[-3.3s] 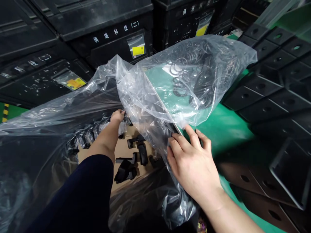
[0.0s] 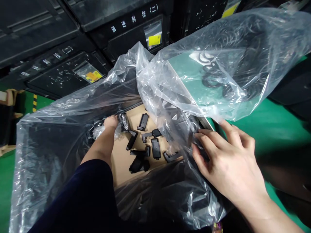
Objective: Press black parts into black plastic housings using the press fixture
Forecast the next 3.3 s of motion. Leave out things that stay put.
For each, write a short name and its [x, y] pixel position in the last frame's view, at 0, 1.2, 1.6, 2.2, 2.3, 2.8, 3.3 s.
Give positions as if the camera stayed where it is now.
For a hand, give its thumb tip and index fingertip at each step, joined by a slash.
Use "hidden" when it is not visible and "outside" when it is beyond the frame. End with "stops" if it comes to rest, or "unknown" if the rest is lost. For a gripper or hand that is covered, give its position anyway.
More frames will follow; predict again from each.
bunch of crumpled clear plastic bags: [103, 130] hidden [113, 114] [121, 113] [120, 113] [125, 108] [128, 110]
right hand: [196, 144]/[196, 138] [199, 143]/[199, 142] [201, 145]/[199, 145] [203, 146]/[199, 144] stops

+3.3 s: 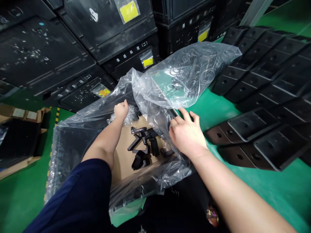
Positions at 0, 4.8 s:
bunch of crumpled clear plastic bags: [128, 115] [115, 137]
left hand: [126, 102]/[128, 109] [111, 128]/[109, 129]
right hand: [173, 128]/[172, 128] [163, 135]/[164, 130]

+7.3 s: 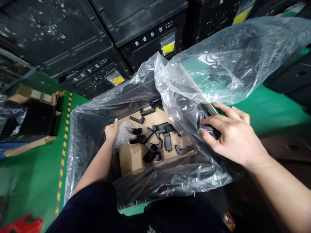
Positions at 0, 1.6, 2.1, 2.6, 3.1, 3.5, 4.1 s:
bunch of crumpled clear plastic bags: hidden [123, 135] [121, 141] [123, 141] [120, 153] [132, 205] hidden
right hand: [204, 129]/[203, 126] [199, 129]/[201, 126] [200, 129]/[202, 126] [202, 128]/[202, 127] [206, 130]/[204, 129] [227, 192]/[220, 170] unknown

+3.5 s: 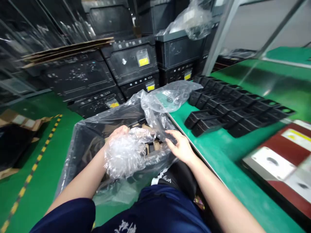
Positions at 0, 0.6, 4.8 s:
bunch of crumpled clear plastic bags: [124, 154] [211, 218] [210, 228]
left hand: [128, 130]/[125, 135] [251, 188]/[238, 179] outside
right hand: [167, 140]/[165, 132] outside [206, 217]/[207, 220]

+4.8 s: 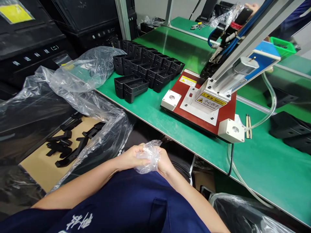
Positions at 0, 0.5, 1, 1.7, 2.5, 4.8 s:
bunch of crumpled clear plastic bags: [148, 157] [144, 157] [153, 149] [150, 147] [153, 151] hidden
left hand: [150, 160]/[152, 158] [144, 158]/[143, 157] [153, 154]/[155, 150] [150, 150]/[150, 149] [148, 147]/[144, 150] [86, 120]/[84, 127]
right hand: [144, 153]/[148, 154] [149, 163]/[154, 159] [154, 153]/[162, 155] [151, 158]/[156, 158] [153, 155]/[159, 155] [162, 149]/[162, 148]

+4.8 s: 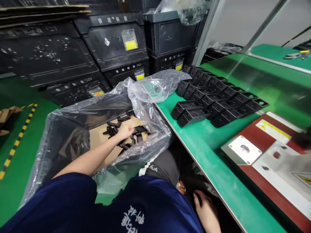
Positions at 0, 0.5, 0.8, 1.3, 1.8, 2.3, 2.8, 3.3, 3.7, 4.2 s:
black plastic housing: [138, 130] [141, 130] [138, 129] [183, 153] [209, 200] [218, 221] outside outside outside outside
left hand: [137, 126]/[134, 131] [145, 128]/[144, 127] [137, 131]/[133, 136] [168, 166]/[178, 167] [210, 219]/[211, 197] [195, 182]/[216, 192] outside/[246, 224] unknown
right hand: [194, 195]/[194, 193] [191, 195]/[189, 194] [192, 191]/[188, 190] [190, 183]/[191, 162] [205, 214]/[217, 192] [209, 221]/[230, 207] outside/[247, 211] outside/[224, 210] outside/[235, 211] outside

